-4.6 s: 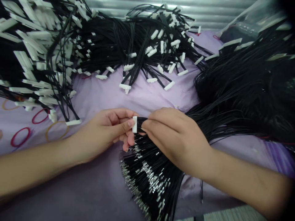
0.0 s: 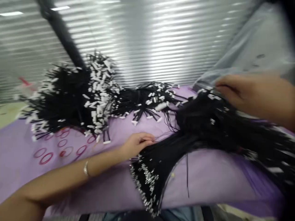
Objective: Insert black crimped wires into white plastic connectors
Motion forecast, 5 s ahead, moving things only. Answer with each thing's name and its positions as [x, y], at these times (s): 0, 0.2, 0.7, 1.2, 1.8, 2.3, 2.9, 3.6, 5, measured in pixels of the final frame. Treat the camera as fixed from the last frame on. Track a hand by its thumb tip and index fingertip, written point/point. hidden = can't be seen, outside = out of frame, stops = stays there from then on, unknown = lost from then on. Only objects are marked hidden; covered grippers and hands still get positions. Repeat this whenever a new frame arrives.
black wire harness with wide white connector: [212, 90] [227, 82] [241, 100] [193, 98] [198, 89] [190, 90] [204, 97] [200, 97] [202, 95]
left hand: [154, 142]/[156, 139] [154, 143]/[155, 143] [164, 133]/[161, 125] [204, 112]/[195, 109] [190, 135]/[192, 118] [179, 135]/[175, 137] [177, 146]/[168, 142] [146, 158]/[145, 158] [133, 120]/[135, 117]
right hand: [220, 89]/[222, 86] [237, 76]/[245, 73] [254, 103]/[254, 102] [235, 110]/[245, 80] [188, 91]/[192, 95] [184, 93]/[186, 99] [195, 102]/[201, 100] [194, 101]/[201, 99] [148, 149]/[149, 148]

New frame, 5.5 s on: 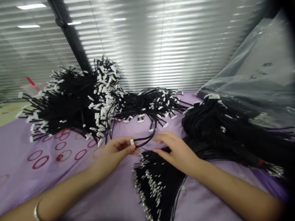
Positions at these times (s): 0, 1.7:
black cable with small white connector: [142, 139] [143, 115]
left hand: [138, 145]/[138, 143] [112, 120]/[111, 119]
right hand: [154, 149]/[151, 140] [196, 116]/[182, 111]

